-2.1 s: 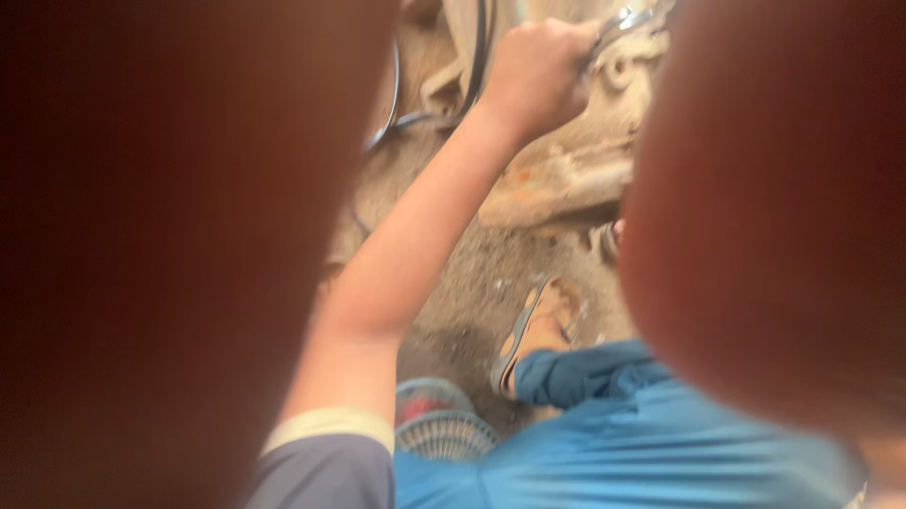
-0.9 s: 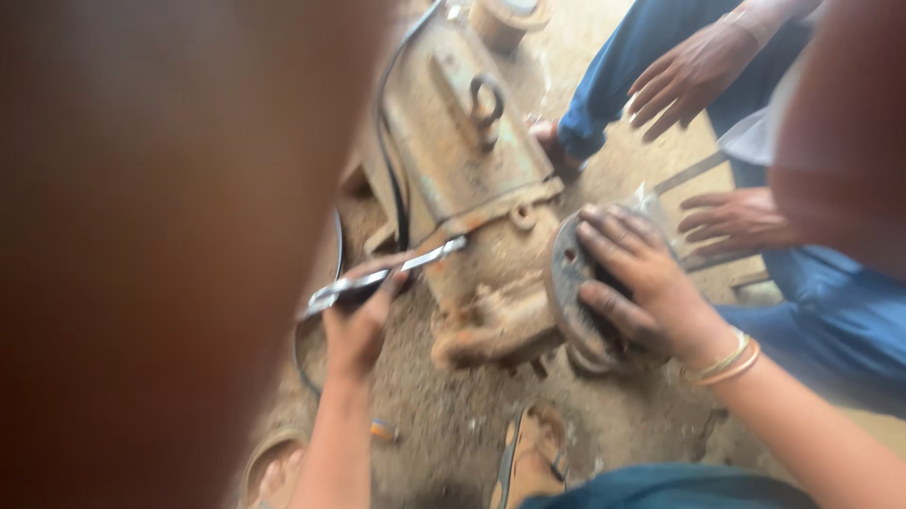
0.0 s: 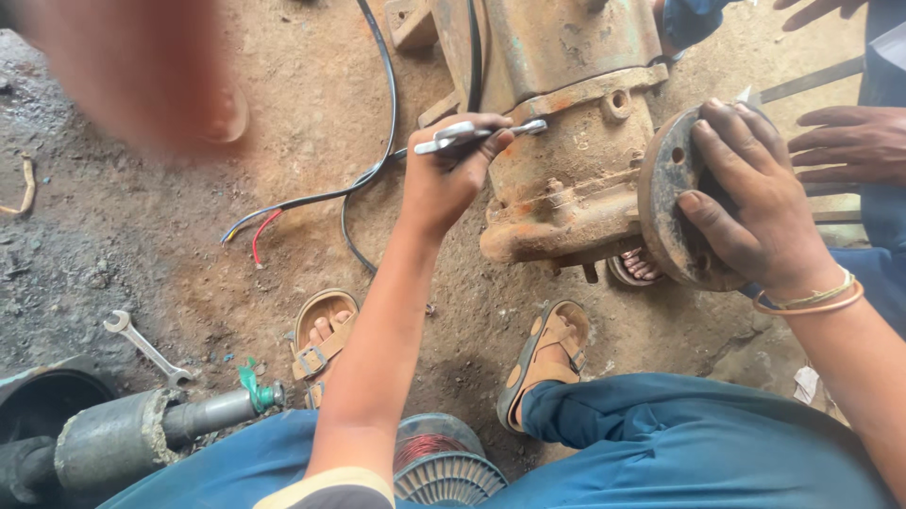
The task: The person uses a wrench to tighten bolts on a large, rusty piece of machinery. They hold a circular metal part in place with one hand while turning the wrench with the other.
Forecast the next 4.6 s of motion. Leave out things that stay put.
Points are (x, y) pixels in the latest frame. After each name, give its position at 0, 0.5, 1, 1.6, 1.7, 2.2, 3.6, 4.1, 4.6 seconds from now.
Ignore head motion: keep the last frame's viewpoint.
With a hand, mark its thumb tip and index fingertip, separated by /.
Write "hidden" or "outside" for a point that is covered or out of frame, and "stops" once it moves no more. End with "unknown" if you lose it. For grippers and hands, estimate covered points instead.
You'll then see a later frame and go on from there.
silver open-ended wrench: (478, 134) (545, 68) (688, 67) (696, 43) (707, 26) (459, 143) (600, 51) outside (469, 147)
left hand: (507, 136)/(509, 122) (556, 92)/(554, 100) (645, 82)/(653, 82) (646, 74)/(657, 55) (667, 60)/(681, 34) (468, 148)/(474, 127) (586, 82)/(604, 54) (640, 39)/(665, 9) (484, 148)/(487, 130)

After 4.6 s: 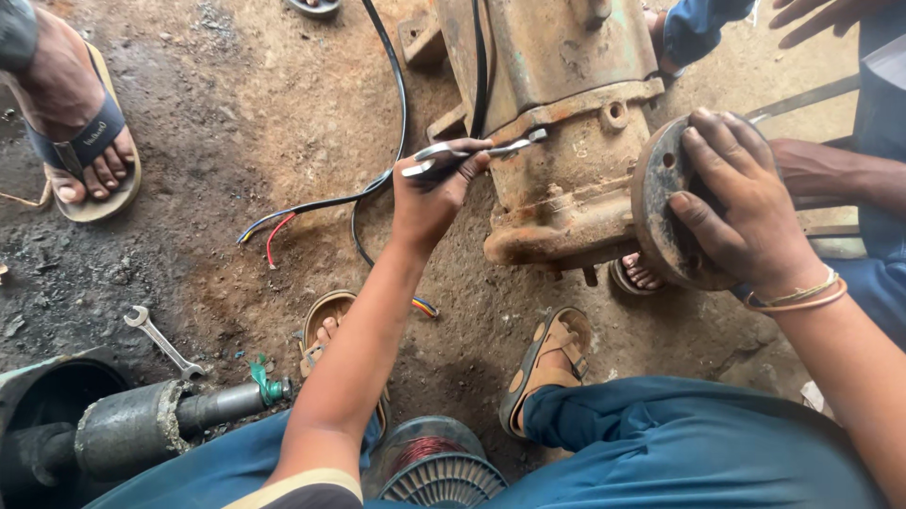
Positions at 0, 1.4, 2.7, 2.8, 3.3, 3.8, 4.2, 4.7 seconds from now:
silver open-ended wrench: (474, 154) (546, 85) (484, 157) (484, 155) (497, 130) (550, 70) (651, 88) (568, 45)
left hand: (488, 155)/(492, 139) (557, 110)/(553, 111) (502, 161)/(501, 144) (502, 161)/(501, 143) (525, 137)/(530, 128) (569, 95)/(573, 86) (604, 104)/(603, 108) (601, 38)/(596, 31)

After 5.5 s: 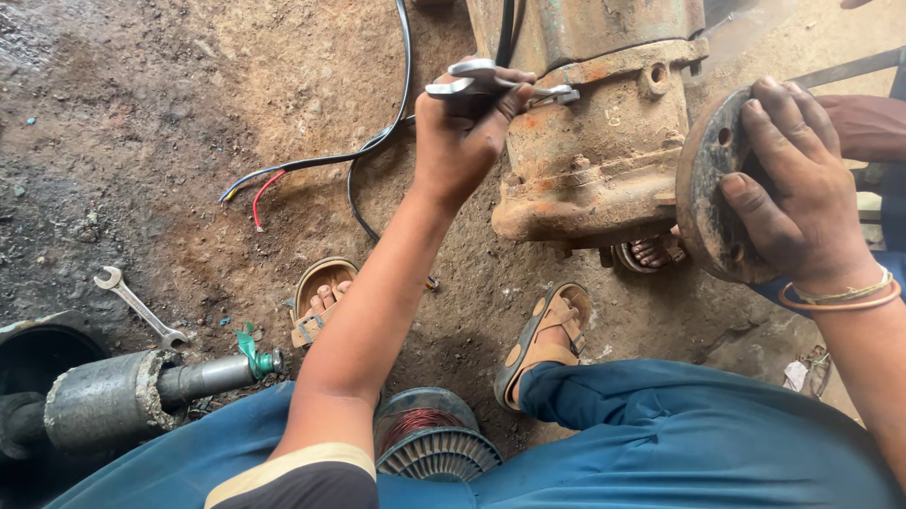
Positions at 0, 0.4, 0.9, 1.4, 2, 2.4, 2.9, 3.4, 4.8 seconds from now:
silver open-ended wrench: (498, 86) (559, 75) (731, 19) (562, 3) (509, 102) (590, 84) (579, 72) (693, 36) outside
left hand: (529, 92)/(531, 87) (571, 83)/(575, 76) (680, 64)/(697, 39) (574, 36)/(564, 29) (538, 106)/(540, 87) (602, 92)/(604, 78) (594, 83)/(589, 81) (645, 55)/(651, 49) outside
right hand: (725, 175)/(754, 108) (726, 176)/(755, 108) (727, 178)/(750, 111) (710, 174)/(735, 104) (718, 180)/(744, 109) (720, 179)/(745, 108) (718, 182)/(744, 111) (719, 180)/(745, 110) (713, 169)/(735, 101)

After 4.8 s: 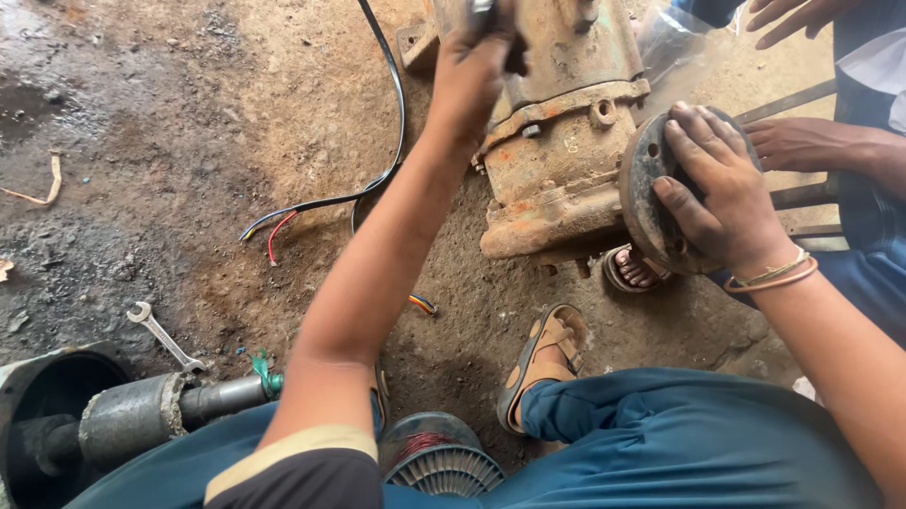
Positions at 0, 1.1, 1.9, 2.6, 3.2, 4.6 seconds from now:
silver open-ended wrench: (484, 14) (561, 136) (528, 135) (497, 134) (502, 128) (481, 134)
left hand: (510, 4)/(528, 18) (601, 120)/(585, 147) (677, 22)/(659, 56) (538, 135)/(524, 151) (548, 120)/(524, 146) (511, 133)/(498, 156)
right hand: (662, 183)/(673, 127) (668, 194)/(690, 140) (661, 197)/(678, 143) stops

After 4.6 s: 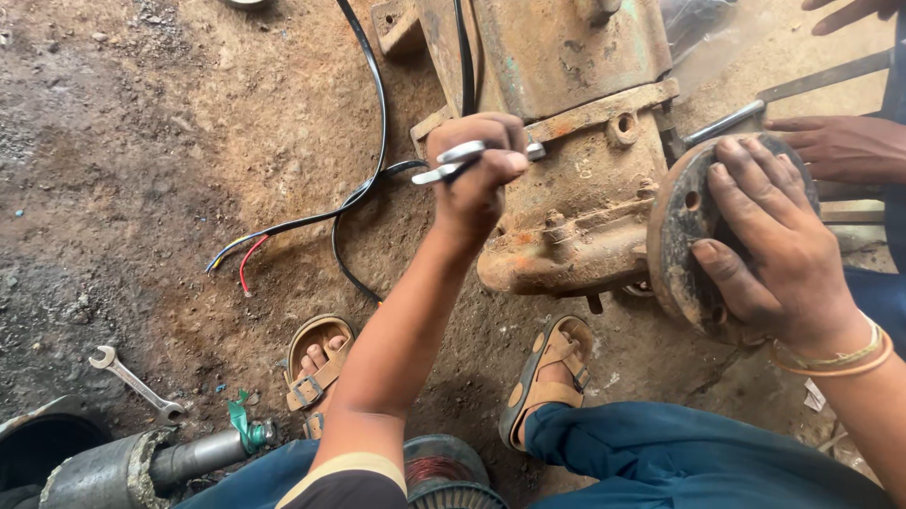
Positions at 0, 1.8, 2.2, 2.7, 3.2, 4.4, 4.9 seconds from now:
silver open-ended wrench: (474, 160) (636, 110) (704, 12) (469, 147) (501, 193) (591, 132) (674, 48)
left hand: (511, 161)/(495, 182) (690, 88)/(685, 81) (715, 40)/(697, 35) (516, 143)/(505, 161) (561, 202)/(521, 195) (637, 132)/(625, 148) (675, 76)/(667, 98)
right hand: (701, 240)/(720, 172) (689, 235)/(711, 169) (689, 212)/(706, 146) (699, 233)/(718, 165) (696, 247)/(728, 177) (692, 262)/(727, 180) (684, 240)/(713, 168)

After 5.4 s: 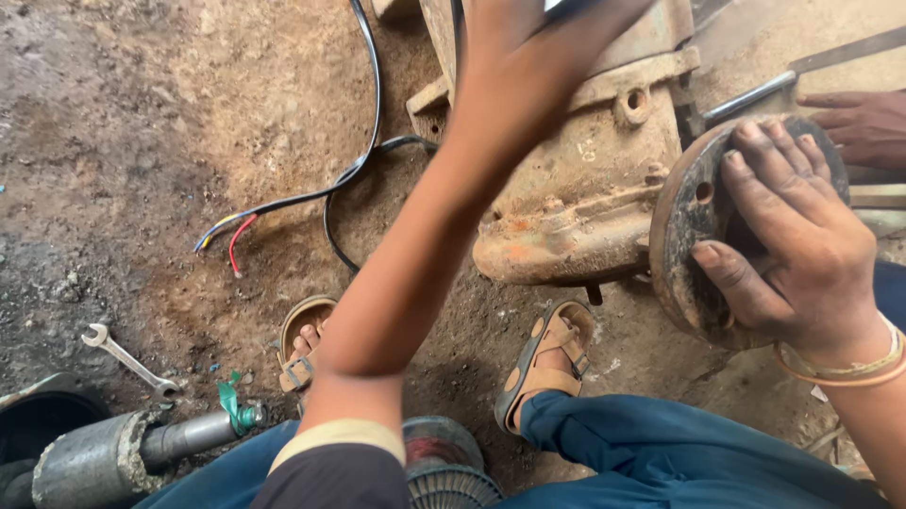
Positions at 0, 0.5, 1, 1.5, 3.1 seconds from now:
silver open-ended wrench: (559, 7) (454, 149) (439, 143) (437, 158) outside
left hand: (604, 14)/(600, 41) (493, 151)/(478, 171) (471, 133)/(460, 159) (455, 154)/(454, 168) outside
right hand: (694, 238)/(736, 158) (704, 249)/(749, 160) (709, 263)/(762, 174) (736, 268)/(772, 171) (690, 242)/(734, 156)

